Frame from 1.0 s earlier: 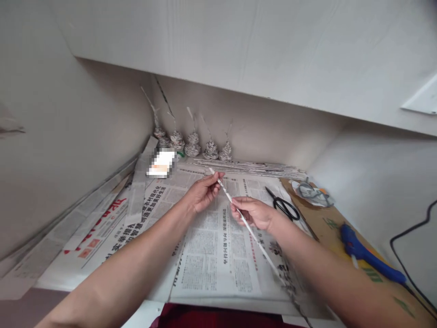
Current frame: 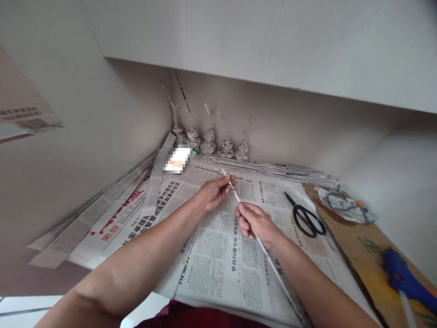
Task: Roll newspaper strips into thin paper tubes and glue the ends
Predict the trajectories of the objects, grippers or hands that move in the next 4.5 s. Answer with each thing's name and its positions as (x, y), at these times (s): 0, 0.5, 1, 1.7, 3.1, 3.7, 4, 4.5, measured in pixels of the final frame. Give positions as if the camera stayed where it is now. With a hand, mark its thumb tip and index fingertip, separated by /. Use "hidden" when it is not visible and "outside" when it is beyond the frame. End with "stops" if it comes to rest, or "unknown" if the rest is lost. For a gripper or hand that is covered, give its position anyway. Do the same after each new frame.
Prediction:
thin rolled newspaper tube: (262, 244) (263, 247) (261, 241) (254, 229) (247, 216) (259, 229) (266, 237) (256, 237)
left hand: (229, 176)/(233, 177) (229, 174)/(235, 176) (228, 174)/(232, 176) (225, 174)/(231, 178) (237, 181)/(241, 189) (228, 175)/(232, 180) (228, 175)/(232, 180) (233, 178)/(237, 184)

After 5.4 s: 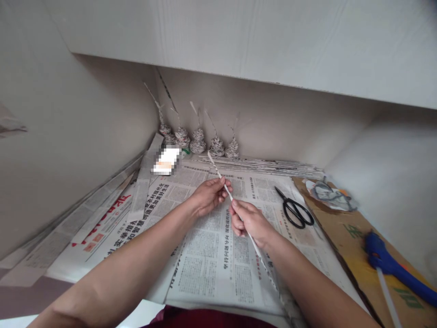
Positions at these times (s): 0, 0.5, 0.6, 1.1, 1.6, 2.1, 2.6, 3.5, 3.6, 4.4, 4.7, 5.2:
thin rolled newspaper tube: (250, 236) (255, 235) (254, 236) (253, 241) (256, 243) (251, 240) (256, 246) (257, 249) stops

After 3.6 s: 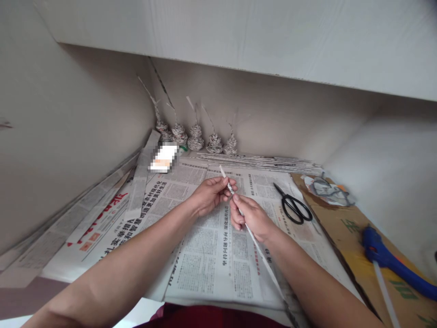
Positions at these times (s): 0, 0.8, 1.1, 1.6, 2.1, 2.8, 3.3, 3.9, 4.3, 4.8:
thin rolled newspaper tube: (257, 245) (258, 248) (256, 248) (258, 248) (257, 246) (251, 230) (266, 234) (250, 184) (256, 163) hidden
left hand: (231, 180)/(235, 183) (231, 180)/(235, 183) (229, 177)/(234, 180) (229, 177)/(233, 180) (229, 179)/(233, 180) (196, 157)/(201, 161) (187, 157)/(196, 159) (210, 165)/(208, 171) (213, 171)/(213, 170) (210, 167)/(210, 169)
right hand: (234, 194)/(235, 208) (235, 193)/(236, 207) (235, 194)/(233, 208) (235, 193)/(233, 205) (235, 194)/(236, 207) (235, 208)/(238, 222) (251, 198)/(251, 206) (267, 174)/(266, 181) (268, 159)/(264, 163) (251, 181)/(249, 181)

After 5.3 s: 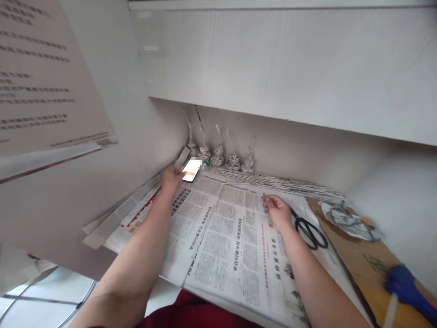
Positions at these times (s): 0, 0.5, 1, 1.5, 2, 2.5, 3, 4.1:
newspaper strip with red mark and headline: (176, 168) (174, 194) (194, 184) (215, 214) (218, 212) (218, 214) (216, 216) (230, 200)
left hand: (186, 174)/(180, 170) (177, 185)/(172, 176) (208, 186)/(204, 177) (234, 205)/(230, 208) (245, 200)/(244, 206) (245, 206)/(248, 202) (244, 218)/(247, 209) (241, 207)/(239, 195)
right hand: (266, 197)/(262, 198) (266, 198)/(263, 198) (266, 199)/(262, 199) (266, 199)/(262, 199) (265, 197)/(261, 197) (245, 202)/(244, 201) (251, 202)/(247, 201) (255, 196)/(258, 201)

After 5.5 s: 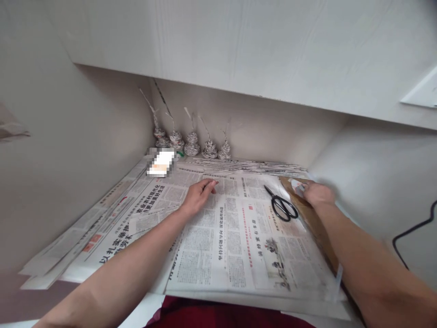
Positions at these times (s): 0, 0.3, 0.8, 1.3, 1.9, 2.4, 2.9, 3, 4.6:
newspaper strip with red mark and headline: (178, 202) (176, 202) (182, 197) (193, 199) (212, 197) (215, 194) (208, 194) (206, 191) (184, 249)
newspaper strip with small print: hidden hidden hidden hidden (214, 182) (207, 184) (185, 183) (183, 182) (193, 181)
left hand: (215, 182)/(217, 189) (214, 182)/(217, 191) (217, 186)/(218, 185) (223, 195)/(218, 182) (212, 181)/(209, 185) (212, 180)/(206, 183) (191, 160)/(188, 161) (193, 156)/(190, 156) (113, 309)/outside

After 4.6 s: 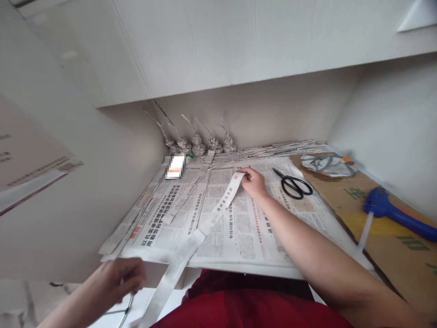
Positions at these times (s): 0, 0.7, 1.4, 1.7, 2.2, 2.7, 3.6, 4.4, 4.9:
newspaper strip with red mark and headline: (201, 233) (213, 221) (209, 225) (204, 223) (220, 225) (218, 227) (212, 224) (210, 229) (211, 229)
crumpled gray cloth: (329, 164) (329, 164) (329, 164) (329, 164) (329, 164) (310, 161) (227, 184) (227, 181) (227, 179)
left hand: (152, 272)/(142, 285) (229, 169)/(230, 171) (225, 174)/(224, 179) (221, 171)/(227, 173) (223, 173)/(226, 173) (228, 175)/(230, 178) (228, 172)/(223, 180) (230, 175)/(230, 182) (229, 178)/(229, 176)
right hand: (243, 176)/(237, 172) (237, 174)/(235, 168) (219, 196)/(216, 199) (216, 195)/(219, 203) (256, 163)/(256, 161) (309, 160)/(311, 160) (227, 175)/(228, 175) (229, 172)/(230, 170) (231, 179)/(230, 173)

